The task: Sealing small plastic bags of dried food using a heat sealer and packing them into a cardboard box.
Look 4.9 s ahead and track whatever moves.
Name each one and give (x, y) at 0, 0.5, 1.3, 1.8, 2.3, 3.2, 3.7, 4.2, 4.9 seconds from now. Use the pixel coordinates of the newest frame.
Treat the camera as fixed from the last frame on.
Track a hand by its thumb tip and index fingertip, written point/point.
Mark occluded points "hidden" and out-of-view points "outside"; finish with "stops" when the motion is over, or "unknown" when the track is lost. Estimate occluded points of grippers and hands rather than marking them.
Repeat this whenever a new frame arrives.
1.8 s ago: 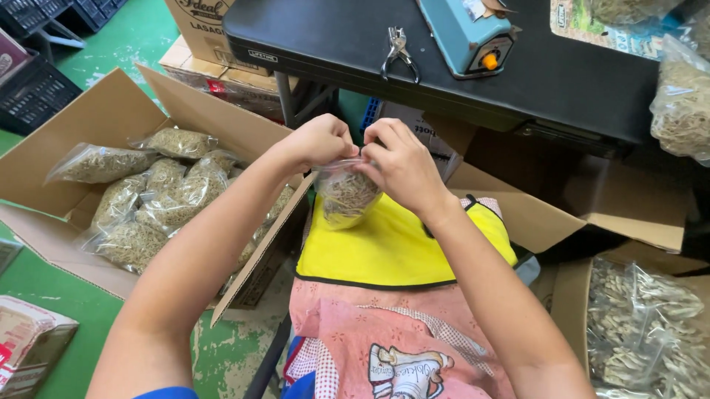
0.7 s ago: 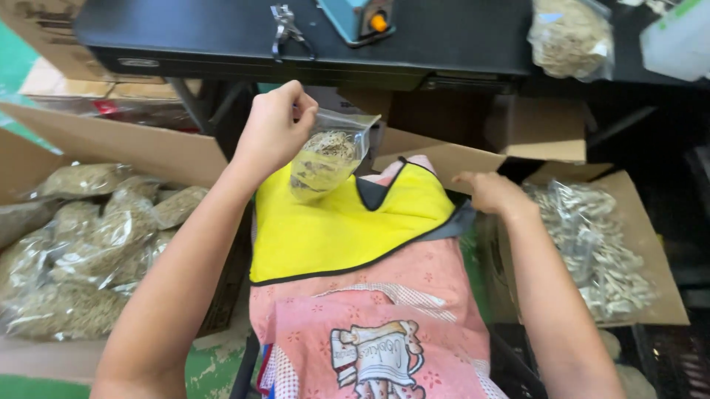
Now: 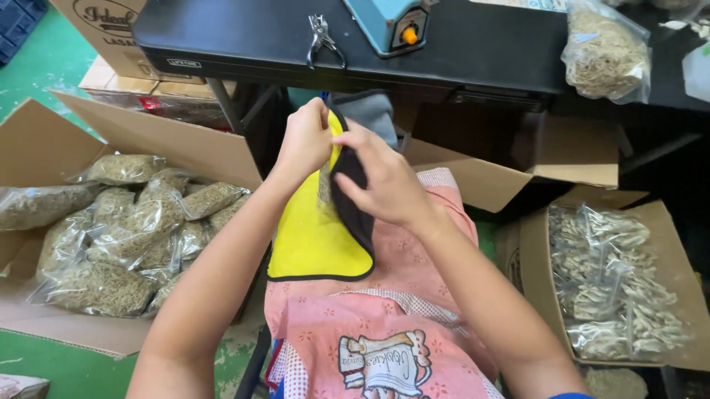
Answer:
clear zip bag of dried fish: (325, 186) (319, 191) (314, 182) (307, 174) (341, 156) (311, 190) (305, 178) (317, 184) (332, 182)
yellow and gray cloth: (327, 222) (325, 219) (330, 219) (317, 233) (320, 237) (330, 221) (324, 232) (333, 231) (373, 232)
left hand: (332, 128)/(324, 130) (324, 131)/(327, 125) (324, 143)/(321, 139) (283, 112)/(282, 108) (365, 129)/(368, 123) (309, 148)/(312, 138) (272, 137)/(274, 130) (277, 143)/(279, 137) (294, 145)/(301, 141)
right hand: (338, 178)/(334, 141) (324, 152)/(332, 127) (326, 152)/(307, 116) (336, 186)/(320, 164) (307, 202)/(296, 188) (333, 149)/(311, 124) (346, 173)/(323, 147) (369, 166)/(343, 144) (500, 203)/(485, 164)

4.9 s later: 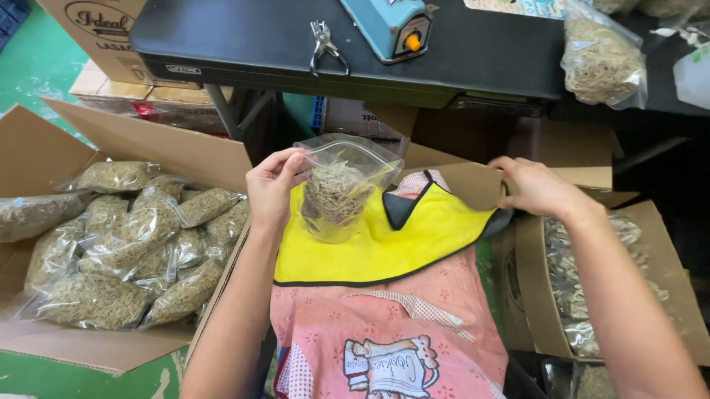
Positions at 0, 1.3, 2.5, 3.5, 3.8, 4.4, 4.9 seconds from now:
clear zip bag of dried fish: (338, 191) (333, 196) (328, 192) (328, 202) (328, 194) (309, 238) (313, 242)
left hand: (300, 154)/(307, 150) (299, 160)/(299, 153) (294, 159)/(293, 150) (332, 176)/(329, 166) (343, 199)/(323, 146) (322, 215)/(291, 166) (327, 259)/(324, 212)
right hand: (503, 208)/(488, 170) (327, 146)/(324, 147) (380, 211)/(368, 142) (326, 167)/(335, 164) (334, 154)/(341, 149) (330, 195)/(339, 206) (343, 205)/(343, 199)

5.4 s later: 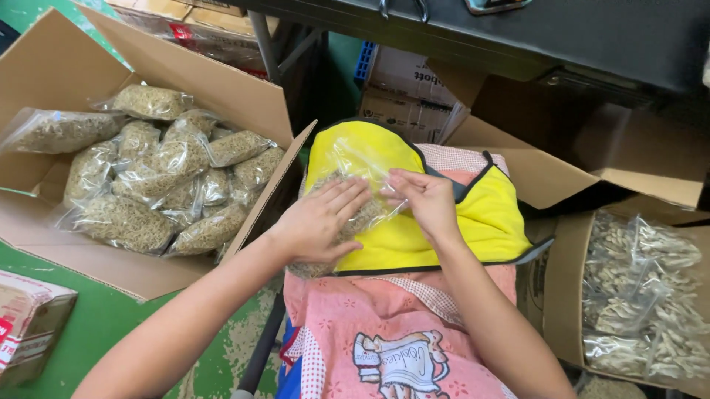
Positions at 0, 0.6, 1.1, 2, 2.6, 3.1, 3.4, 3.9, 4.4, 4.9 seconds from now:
clear zip bag of dried fish: (342, 207) (355, 206) stops
left hand: (363, 248)/(372, 192) (388, 278)/(385, 232) (375, 254)/(376, 207) (376, 257)/(386, 199) (379, 256)/(390, 197) (380, 257)/(392, 196) (380, 257)/(392, 196) (383, 256)/(394, 195) (384, 256)/(394, 193) (379, 255)/(388, 194)
right hand: (391, 177)/(392, 166) (303, 216)/(304, 204) (301, 205)/(316, 216) (420, 204)/(411, 193) (412, 198)/(413, 195) (404, 189)/(400, 183) (386, 180)/(396, 179) (380, 175)/(386, 167) (361, 159)/(371, 156) (351, 146)/(357, 143)

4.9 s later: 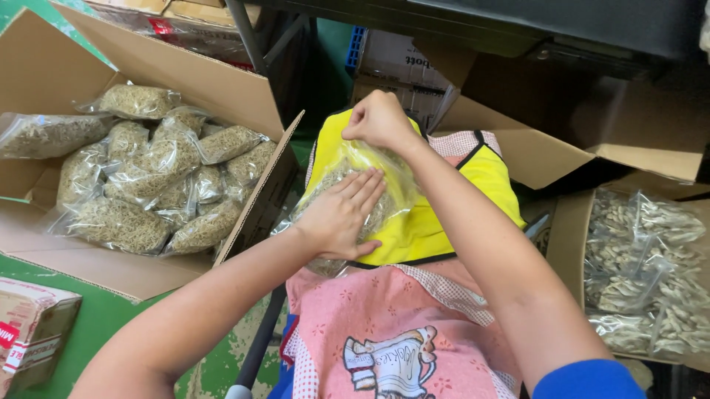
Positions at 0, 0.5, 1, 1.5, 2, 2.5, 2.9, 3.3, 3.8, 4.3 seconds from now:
clear zip bag of dried fish: (349, 202) (355, 203) (383, 1) outside outside outside outside outside outside outside
left hand: (377, 245)/(383, 183) (379, 226)/(375, 170) (248, 10)/outside outside outside outside outside outside outside outside
right hand: (343, 135)/(349, 132) (390, 175)/(392, 177) outside outside outside outside outside outside outside outside

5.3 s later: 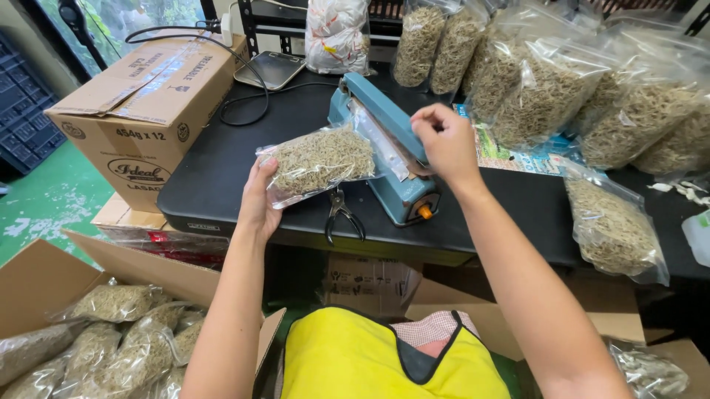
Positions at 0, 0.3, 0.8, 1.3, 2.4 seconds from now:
clear zip bag of dried fish: (322, 163) (319, 192) (418, 261) (530, 220) hidden
left hand: (275, 158)/(268, 147) (267, 210)/(260, 178) (350, 243)/(348, 197) (511, 267)/(482, 231) outside
right hand: (415, 126)/(409, 122) (440, 121)/(456, 91) (514, 274)/(514, 281) (544, 263)/(548, 272) outside

